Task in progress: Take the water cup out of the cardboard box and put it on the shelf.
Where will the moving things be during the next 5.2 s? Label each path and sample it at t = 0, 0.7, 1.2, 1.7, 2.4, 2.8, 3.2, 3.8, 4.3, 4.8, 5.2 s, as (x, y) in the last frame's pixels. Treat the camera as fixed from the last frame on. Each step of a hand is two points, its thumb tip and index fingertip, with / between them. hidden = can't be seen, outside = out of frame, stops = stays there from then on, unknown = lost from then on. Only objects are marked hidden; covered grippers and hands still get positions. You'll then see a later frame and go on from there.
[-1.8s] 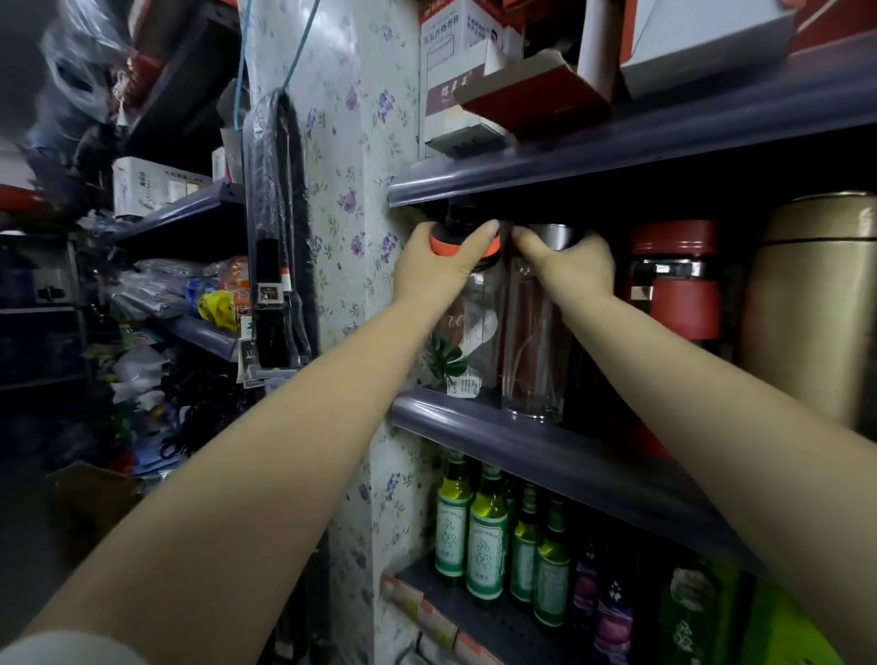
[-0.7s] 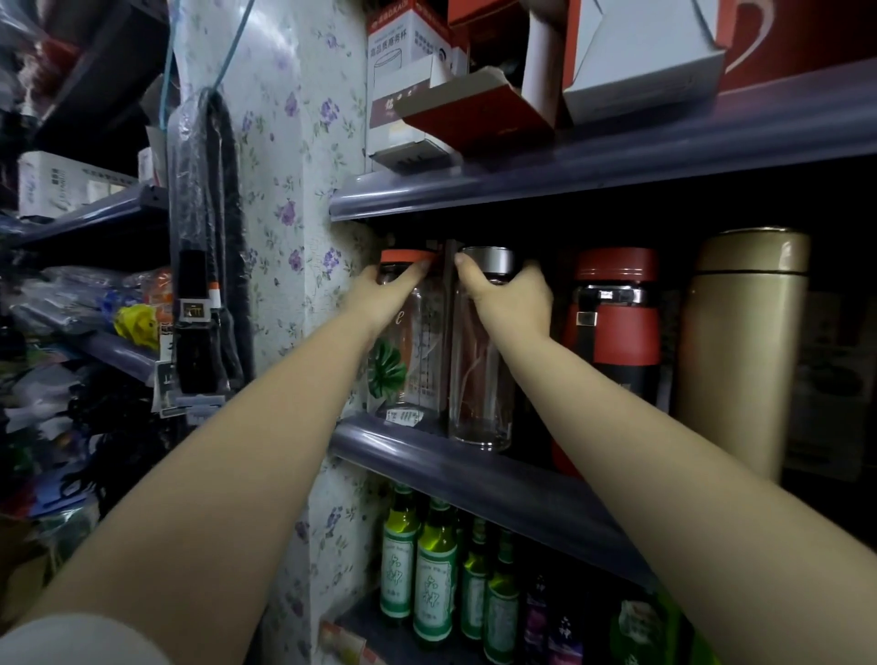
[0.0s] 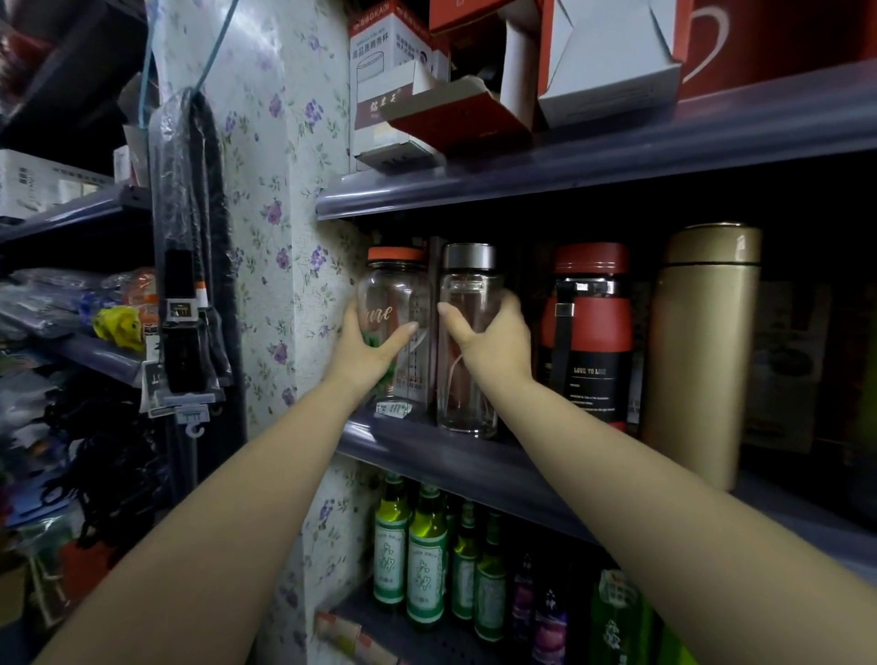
left hand: (416, 322)/(362, 290) (410, 340)/(356, 306) (411, 343)/(366, 311) (409, 342)/(353, 308) (411, 342)/(359, 310) stops
right hand: (443, 299)/(498, 288) (443, 355)/(487, 336) (429, 361)/(488, 345) (420, 366)/(478, 362) (435, 353)/(487, 354) (438, 356)/(482, 357) (435, 358)/(482, 354) (442, 362)/(487, 360) (443, 360)/(484, 357) (434, 370)/(484, 357) (435, 376)/(473, 368)

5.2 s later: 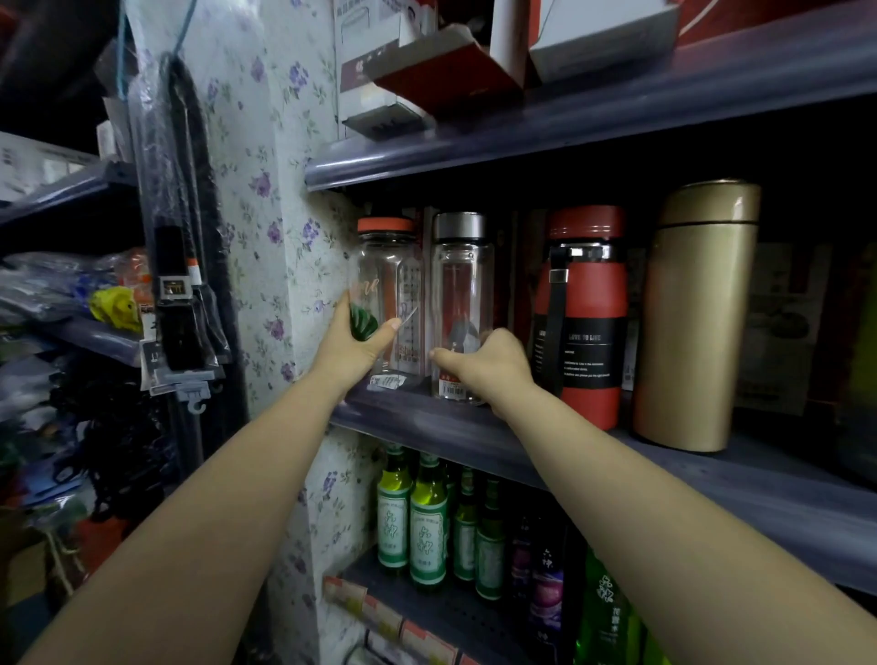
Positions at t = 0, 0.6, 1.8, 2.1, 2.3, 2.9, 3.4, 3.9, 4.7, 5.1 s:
gold thermos: (696, 315) (696, 315) (695, 312) (698, 311) (695, 310) (708, 312) (712, 310) (716, 310) (730, 311) (730, 311)
left hand: (404, 316)/(354, 286) (397, 280)/(354, 251) (631, 385)/(557, 331) (628, 387)/(557, 332) (627, 386)/(556, 333) (624, 383)/(552, 329) (618, 386)/(550, 328) (628, 386)/(557, 331) (622, 354)/(524, 275) outside
right hand: (431, 346)/(470, 339) (440, 362)/(475, 374) (638, 363)/(715, 338) (639, 356)/(717, 335) (663, 357)/(720, 342) (668, 359)/(733, 342) (668, 361)/(723, 341) (676, 353)/(726, 340) (764, 356)/(797, 365) outside

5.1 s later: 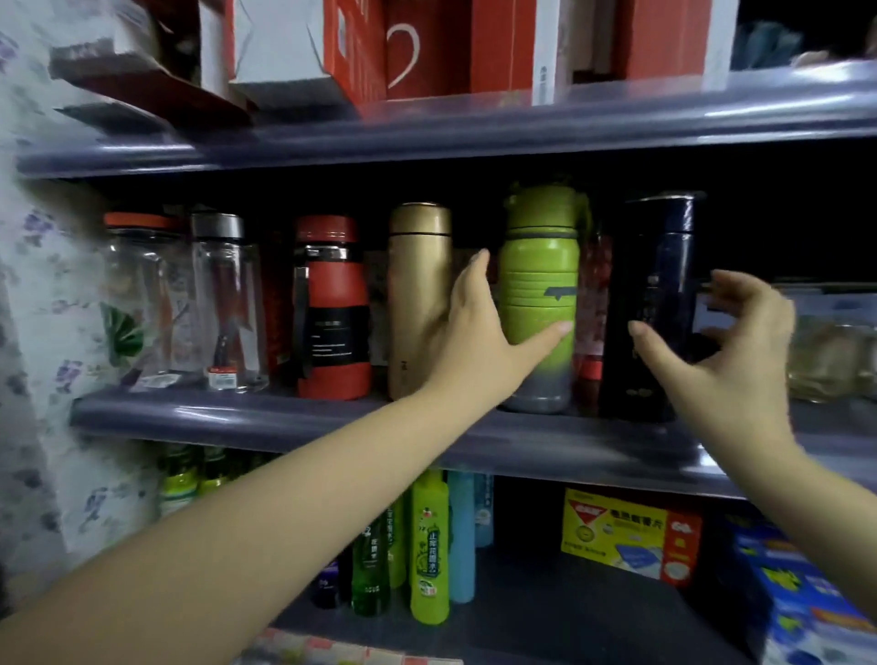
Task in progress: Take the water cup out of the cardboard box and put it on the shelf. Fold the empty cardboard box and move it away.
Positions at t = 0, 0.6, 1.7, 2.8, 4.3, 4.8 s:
left hand: (569, 324)/(484, 249) (577, 345)/(513, 307) (364, 314)/(332, 278) (369, 342)/(311, 309) outside outside
right hand: (628, 327)/(710, 280) (619, 345)/(651, 321) (437, 360)/(476, 285) (386, 344)/(457, 326) outside outside

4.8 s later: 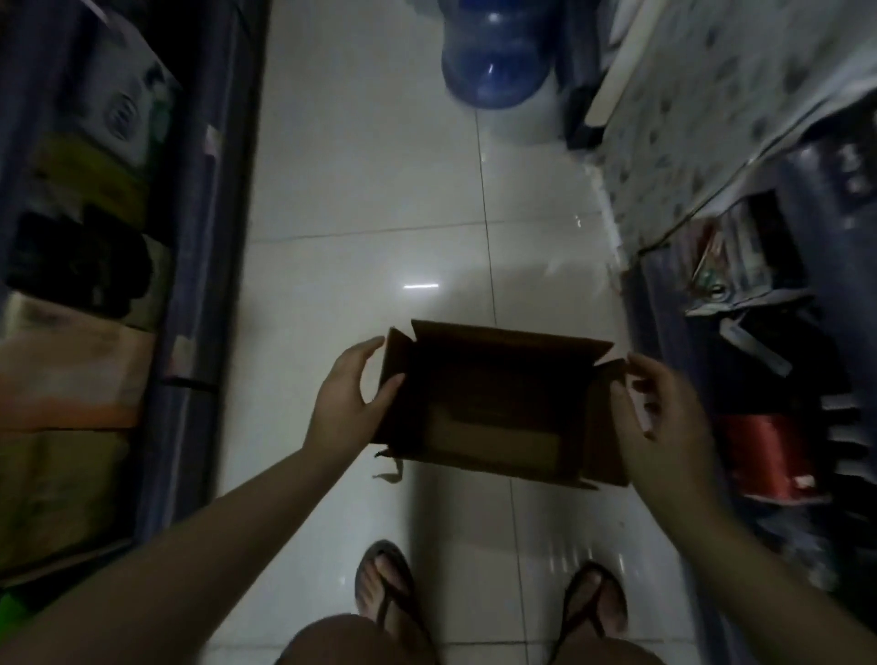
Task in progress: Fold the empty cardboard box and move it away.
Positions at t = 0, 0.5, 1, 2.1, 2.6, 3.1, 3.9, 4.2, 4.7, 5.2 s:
brown cardboard box: (502, 404) (502, 404) (487, 417) (488, 406) (490, 400) (478, 425) (483, 466) (478, 454) (497, 463) (494, 466)
left hand: (400, 375)/(383, 339) (410, 354)/(403, 324) (432, 384)/(432, 363) (424, 378)/(411, 339) (420, 373)/(411, 351) (444, 385)/(441, 352) (477, 374)/(475, 343) (457, 363)/(445, 342) (463, 382)/(443, 372) (493, 393)/(488, 379)
right hand: (615, 385)/(624, 355) (624, 377)/(626, 357) (581, 404)/(578, 382) (559, 391)/(579, 340) (560, 382)/(576, 347) (543, 392)/(549, 349) (540, 381)/(533, 359) (549, 373)/(537, 364) (525, 392)/(531, 361) (498, 397)/(508, 358)

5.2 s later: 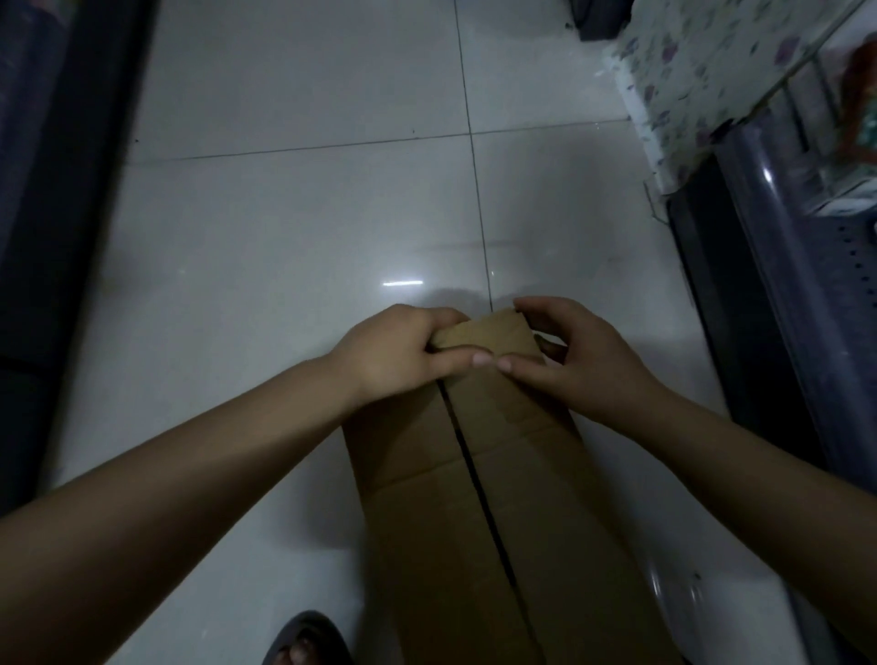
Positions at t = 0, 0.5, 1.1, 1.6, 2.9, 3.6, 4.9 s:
brown cardboard box: (493, 487) (481, 395) (497, 418) (508, 359) hidden hidden outside
left hand: (489, 353)/(478, 334) (371, 279)/(356, 287) (350, 321)/(356, 314) (282, 245)/(303, 256) unknown
right hand: (497, 360)/(513, 295) (584, 356)/(615, 299) (609, 346)/(651, 342) (668, 230)/(713, 216) unknown

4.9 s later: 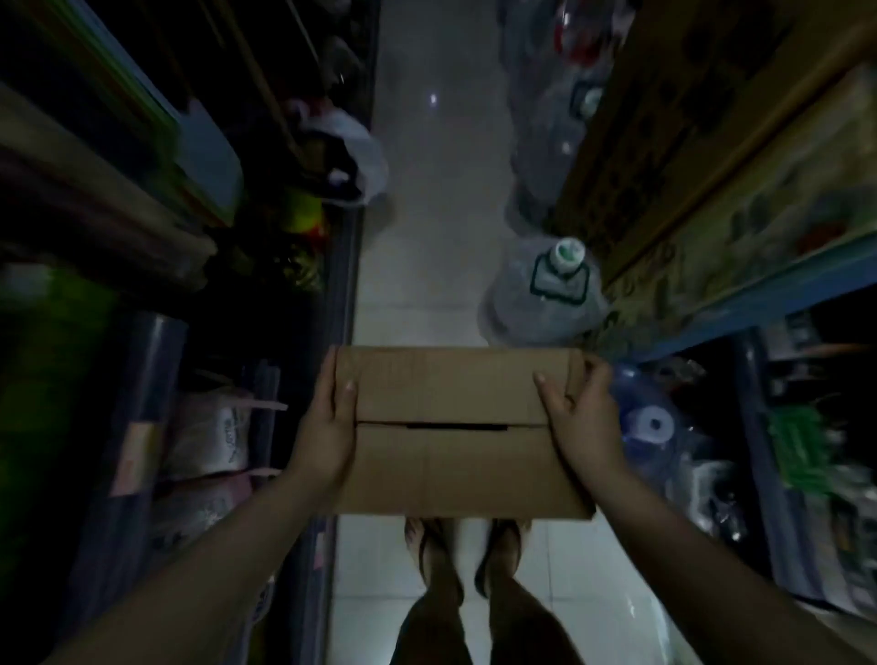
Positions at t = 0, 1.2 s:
brown cardboard box: (462, 432) (449, 406)
left hand: (351, 372)/(333, 341) (402, 383)/(387, 367)
right hand: (544, 375)/(579, 359) (485, 379)/(505, 366)

